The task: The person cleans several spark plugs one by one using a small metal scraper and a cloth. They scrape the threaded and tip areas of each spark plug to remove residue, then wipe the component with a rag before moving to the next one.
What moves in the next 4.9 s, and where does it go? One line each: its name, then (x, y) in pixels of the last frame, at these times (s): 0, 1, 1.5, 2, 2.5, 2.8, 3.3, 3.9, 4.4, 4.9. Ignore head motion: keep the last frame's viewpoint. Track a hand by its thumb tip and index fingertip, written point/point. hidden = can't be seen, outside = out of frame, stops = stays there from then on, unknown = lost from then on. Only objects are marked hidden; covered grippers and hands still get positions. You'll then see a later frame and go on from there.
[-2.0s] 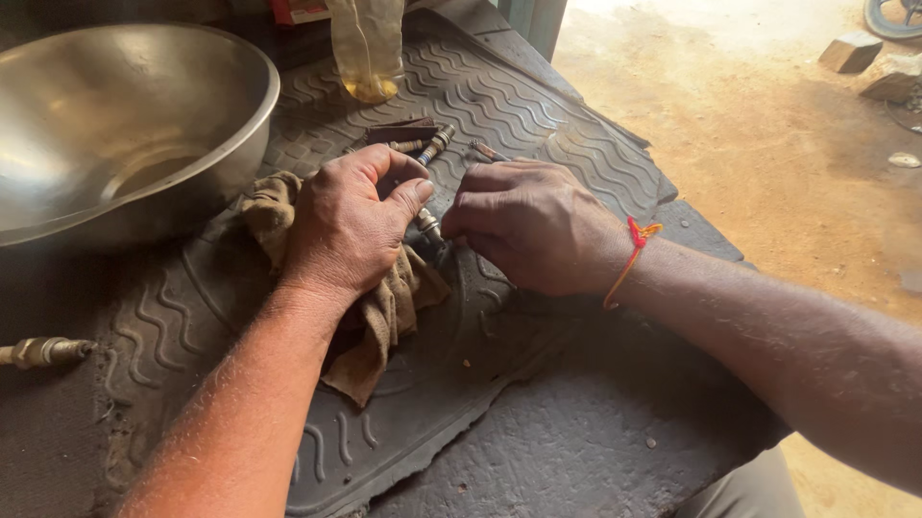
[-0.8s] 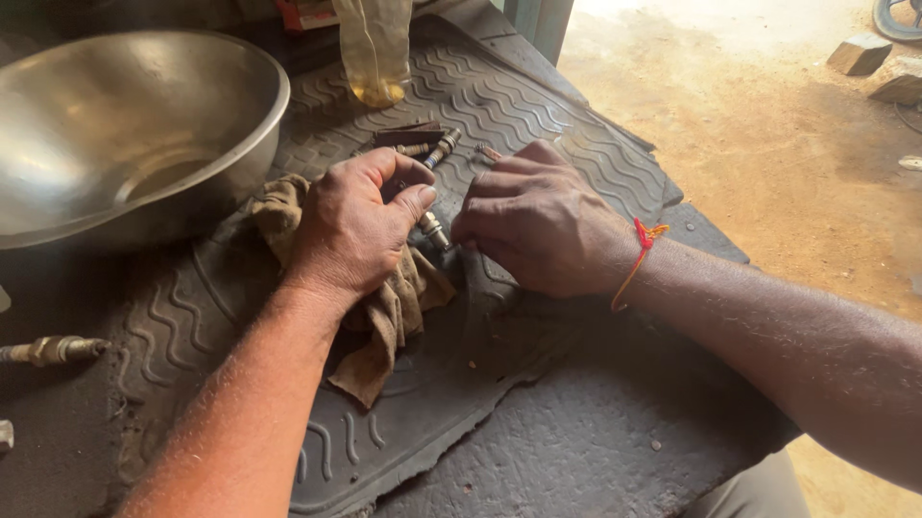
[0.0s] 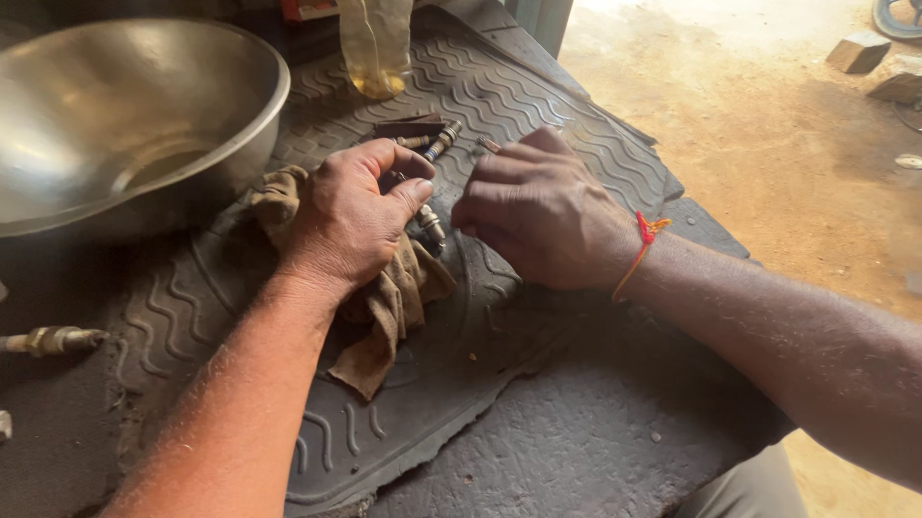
spark plug with blue-striped white insulator: (425, 214) (426, 214) (424, 220) (444, 223) (455, 225) (456, 224) (458, 224) (462, 220) (464, 217) (476, 219)
small flat metal scraper blade: hidden hidden (505, 180) (528, 190) (538, 179) (538, 184) (554, 190) (517, 184) (501, 180) (507, 171)
left hand: (429, 188)/(427, 175) (428, 186)/(427, 174) (415, 212)/(430, 194) (450, 234)/(449, 209) (456, 238)/(459, 218) (457, 236)/(460, 215) (461, 234)/(461, 214) (462, 234)/(469, 206) (467, 232)/(476, 205) (470, 226)/(476, 207)
right hand: (466, 238)/(458, 227) (472, 230)/(459, 232) (499, 179)/(504, 182) (515, 188)/(517, 161) (550, 205)/(516, 149) (531, 206)/(515, 197) (516, 208)/(522, 196) (508, 204)/(507, 189) (503, 205)/(503, 191) (508, 194)/(502, 181)

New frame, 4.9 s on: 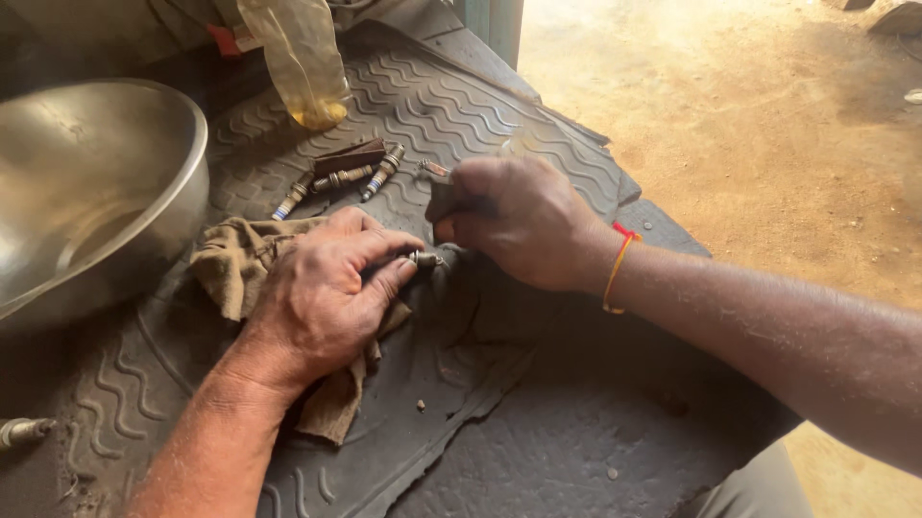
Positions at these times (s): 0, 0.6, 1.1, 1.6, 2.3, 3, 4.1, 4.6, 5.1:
spark plug with blue-striped white insulator: (415, 259) (539, 244) (575, 232) (589, 229) (607, 219) (592, 243) stops
small flat metal scraper blade: (441, 206) (629, 191) (618, 231) (616, 221) (651, 219) (657, 230) (643, 237) (641, 235) (636, 240)
left hand: (408, 267)/(415, 245) (541, 256)/(544, 240) (574, 245)/(573, 224) (583, 244)/(587, 216) (608, 233)/(614, 212) (610, 262)/(609, 243) (598, 267)/(603, 251) (604, 260)/(607, 237) (604, 255)/(605, 235)
right hand: (444, 230)/(438, 216) (676, 192)/(631, 174) (606, 242)/(603, 230) (617, 231)/(615, 219) (646, 225)/(649, 214) (654, 235)/(653, 231) (657, 234)/(656, 237) stops

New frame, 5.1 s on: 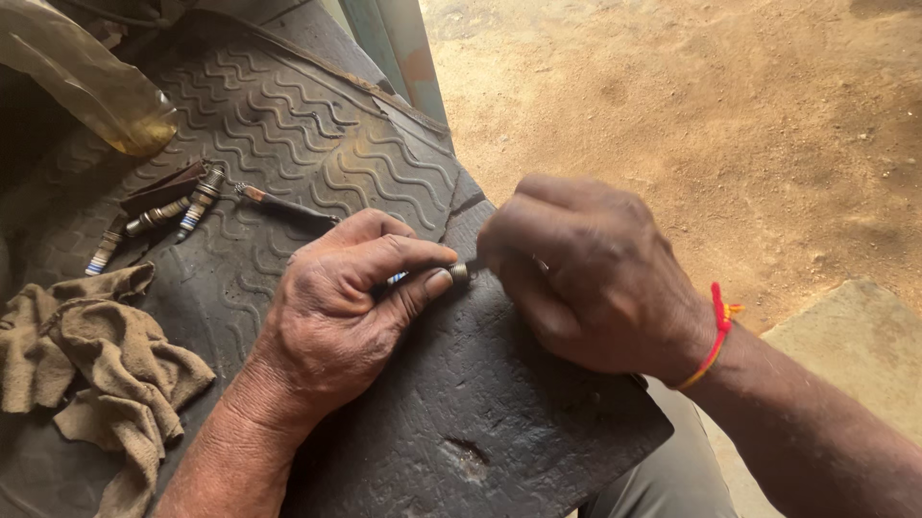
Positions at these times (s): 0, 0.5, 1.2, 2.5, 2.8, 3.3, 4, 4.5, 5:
small flat metal scraper blade: (478, 263) (484, 255) (494, 235) (491, 249) (485, 251) (484, 261) (493, 260) (488, 259) (481, 261)
left hand: (448, 283)/(453, 256) (448, 280)/(451, 255) (449, 274)/(451, 255) (448, 275)/(453, 255) (446, 274)/(448, 256) (447, 274)/(452, 253) (445, 266)/(442, 258) (442, 263)/(440, 256) (445, 257)/(441, 254)
right hand: (503, 252)/(505, 262) (506, 249)/(504, 252) (508, 238)/(502, 240) (503, 248)/(502, 259) (500, 250)/(498, 263) (506, 254)/(505, 267) (503, 261)/(504, 268) (503, 259)/(502, 271) (499, 260)/(500, 276)

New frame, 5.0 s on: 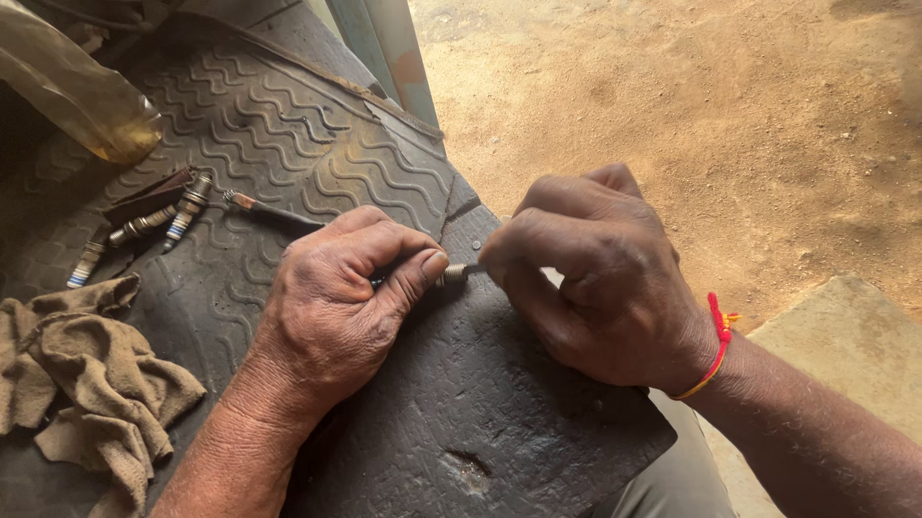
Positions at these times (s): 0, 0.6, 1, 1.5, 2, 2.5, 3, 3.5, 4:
left hand: (443, 263)/(439, 260) (444, 259)/(435, 254) (444, 251)/(430, 256) (445, 286)/(440, 267) stops
right hand: (498, 266)/(499, 283) (498, 268)/(501, 279) (501, 265)/(495, 276) (496, 264)/(494, 274) (501, 251)/(491, 251) (501, 262)/(493, 266) stops

